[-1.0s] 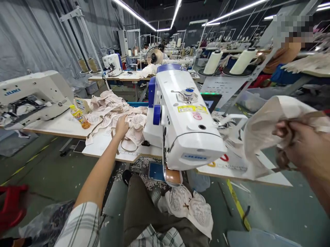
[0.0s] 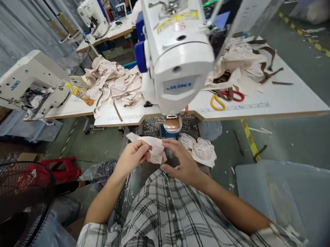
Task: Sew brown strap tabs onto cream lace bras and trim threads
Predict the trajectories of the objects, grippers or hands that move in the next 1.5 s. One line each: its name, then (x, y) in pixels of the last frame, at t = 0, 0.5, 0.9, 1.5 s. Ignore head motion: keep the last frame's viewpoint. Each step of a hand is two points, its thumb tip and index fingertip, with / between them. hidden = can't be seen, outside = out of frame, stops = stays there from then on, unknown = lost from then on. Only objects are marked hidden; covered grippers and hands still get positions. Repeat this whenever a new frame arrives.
cream lace bra with brown straps: (152, 148) (178, 151) (179, 150) (182, 146)
left hand: (150, 145)/(150, 152) (169, 156)/(169, 160) (171, 155)/(173, 157) (177, 150)/(180, 151)
right hand: (161, 166)/(158, 147) (176, 159)/(173, 155) (179, 158)/(176, 151) (188, 144)/(187, 147)

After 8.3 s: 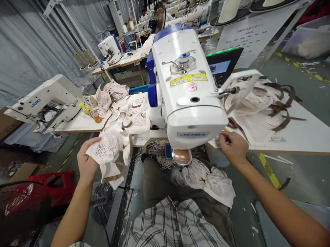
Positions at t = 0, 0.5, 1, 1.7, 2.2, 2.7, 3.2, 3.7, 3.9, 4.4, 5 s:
cream lace bra with brown straps: (110, 151) (140, 237) (169, 222) (184, 182) (189, 192) (192, 192) (187, 193) (149, 178) (155, 188) (187, 210) (191, 201)
left hand: (102, 146)/(101, 139) (121, 236)/(133, 231) (155, 224)/(163, 194) (144, 183)/(148, 178) (147, 182)/(146, 182) (150, 179)/(147, 181) (152, 178)/(152, 181) (143, 167)/(144, 167) (159, 175)/(160, 177) (173, 204)/(178, 188) (184, 230)/(183, 187)
right hand: (222, 138)/(220, 140) (155, 211)/(147, 174) (170, 224)/(173, 219) (237, 203)/(227, 196) (231, 202)/(231, 198) (252, 216)/(251, 209) (244, 209)/(243, 200) (168, 199)/(166, 195) (166, 185)/(162, 183) (199, 197)/(195, 194) (199, 196)/(190, 191)

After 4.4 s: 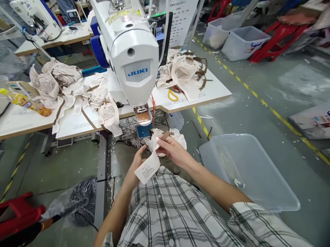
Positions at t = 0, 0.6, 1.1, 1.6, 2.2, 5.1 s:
cream lace bra with brown straps: (152, 156) (149, 140) (141, 127) (142, 123) stops
left hand: (141, 156)/(145, 147) (147, 162)/(142, 133) (147, 134)/(146, 117) (147, 132)/(146, 116) (144, 129)/(145, 113) (147, 128)/(146, 113)
right hand: (157, 140)/(156, 143) (153, 133)/(148, 135) (146, 114)/(148, 114) (146, 102)/(146, 104) (155, 40)/(161, 35) (146, 101)/(144, 94)

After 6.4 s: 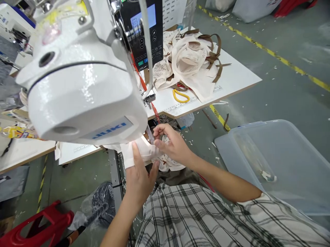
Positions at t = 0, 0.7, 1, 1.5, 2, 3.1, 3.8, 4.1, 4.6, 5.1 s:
cream lace bra with brown straps: (144, 151) (170, 161) (164, 159) (162, 166) (167, 172) (175, 175) (159, 158) (159, 161) (160, 161) (162, 165)
cream lace bra with brown straps: (111, 147) (111, 147) (111, 147) (111, 147) (111, 147) (111, 147) (111, 147) (111, 147) (71, 141) hidden
left hand: (157, 162)/(135, 144) (163, 178)/(164, 164) (163, 173)/(170, 164) (159, 179)/(161, 190) (153, 166)/(151, 169) (148, 160)/(145, 153) (161, 166)/(161, 162) (144, 157)/(141, 153) (87, 131)/(88, 136) (51, 229)/(65, 227)
right hand: (153, 141)/(155, 133) (167, 157)/(166, 159) (167, 169)/(167, 172) (168, 173)/(167, 175) (161, 173)/(164, 175) (202, 182)/(195, 178) (172, 166)/(161, 155) (172, 162)/(166, 150) (171, 163)/(169, 154) (134, 170)/(123, 184)

